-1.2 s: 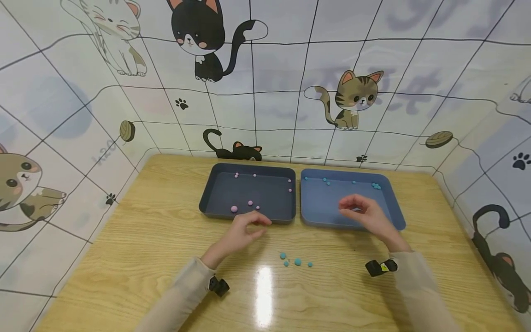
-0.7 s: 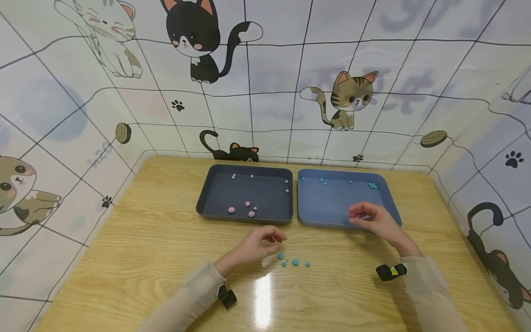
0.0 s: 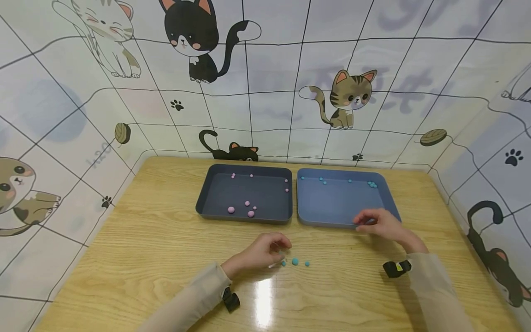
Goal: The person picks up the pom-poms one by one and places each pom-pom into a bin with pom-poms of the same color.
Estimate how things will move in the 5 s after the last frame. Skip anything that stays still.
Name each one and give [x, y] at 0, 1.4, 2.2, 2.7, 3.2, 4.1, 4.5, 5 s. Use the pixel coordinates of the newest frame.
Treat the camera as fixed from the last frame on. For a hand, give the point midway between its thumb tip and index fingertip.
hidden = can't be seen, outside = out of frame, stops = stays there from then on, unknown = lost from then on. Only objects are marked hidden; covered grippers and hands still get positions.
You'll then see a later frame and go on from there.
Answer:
large teal pom-pom: [280, 255] [283, 252] [304, 221] [313, 206] [326, 195] [334, 222] stops
left hand: [290, 253] [289, 252] [309, 220] [319, 205] [332, 194] [339, 188] [334, 191] [322, 205]

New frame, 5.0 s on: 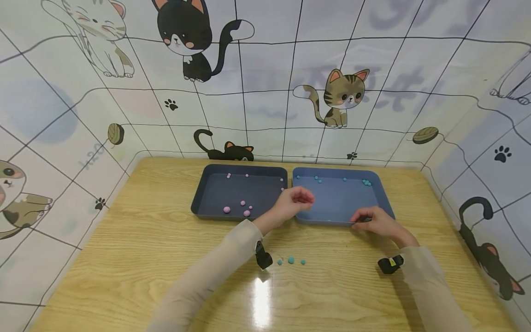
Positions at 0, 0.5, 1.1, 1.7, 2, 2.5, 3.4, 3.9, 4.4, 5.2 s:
small teal pom-pom: [280, 262] [280, 262] [280, 262] [280, 262] [280, 262] [280, 262] [294, 238] [304, 211] [312, 202] [327, 193]
left hand: [317, 203] [301, 219] [293, 239] [287, 253] [286, 258] [286, 262] [298, 236] [309, 210] [318, 201] [332, 190]

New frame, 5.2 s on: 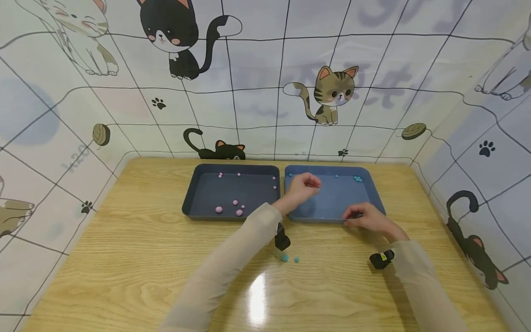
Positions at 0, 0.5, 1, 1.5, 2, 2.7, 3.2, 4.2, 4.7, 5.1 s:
small teal pom-pom: [318, 191] [312, 200] stops
large teal pom-pom: [285, 258] [285, 258] [285, 258] [285, 258] [285, 258] [285, 258] [285, 258] [286, 258] [287, 255] [296, 237]
left hand: [323, 188] [326, 184] [320, 188] [312, 198] [304, 214] [295, 236] [292, 248] [292, 258] [293, 255] [303, 237]

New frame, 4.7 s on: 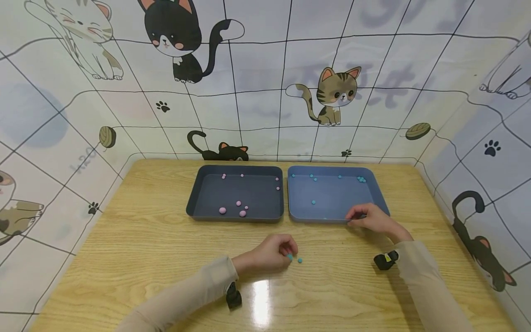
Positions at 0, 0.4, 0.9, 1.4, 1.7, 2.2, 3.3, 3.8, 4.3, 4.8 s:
large teal pom-pom: [290, 256] [299, 238] [307, 215] [312, 204] [316, 199] [316, 194] [308, 217] stops
left hand: [296, 256] [305, 238] [313, 214] [318, 203] [320, 198] [322, 191] [315, 193] [312, 204] [312, 225] [309, 240]

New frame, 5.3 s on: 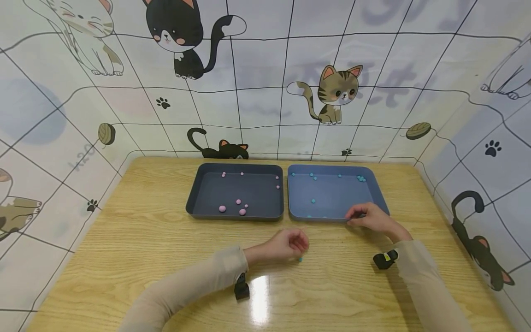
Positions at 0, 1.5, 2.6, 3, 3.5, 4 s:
small teal pom-pom: [300, 259] [308, 251] [317, 204] [320, 196] [322, 190] [317, 207]
left hand: [307, 251] [311, 250] [323, 203] [325, 195] [328, 187] unknown

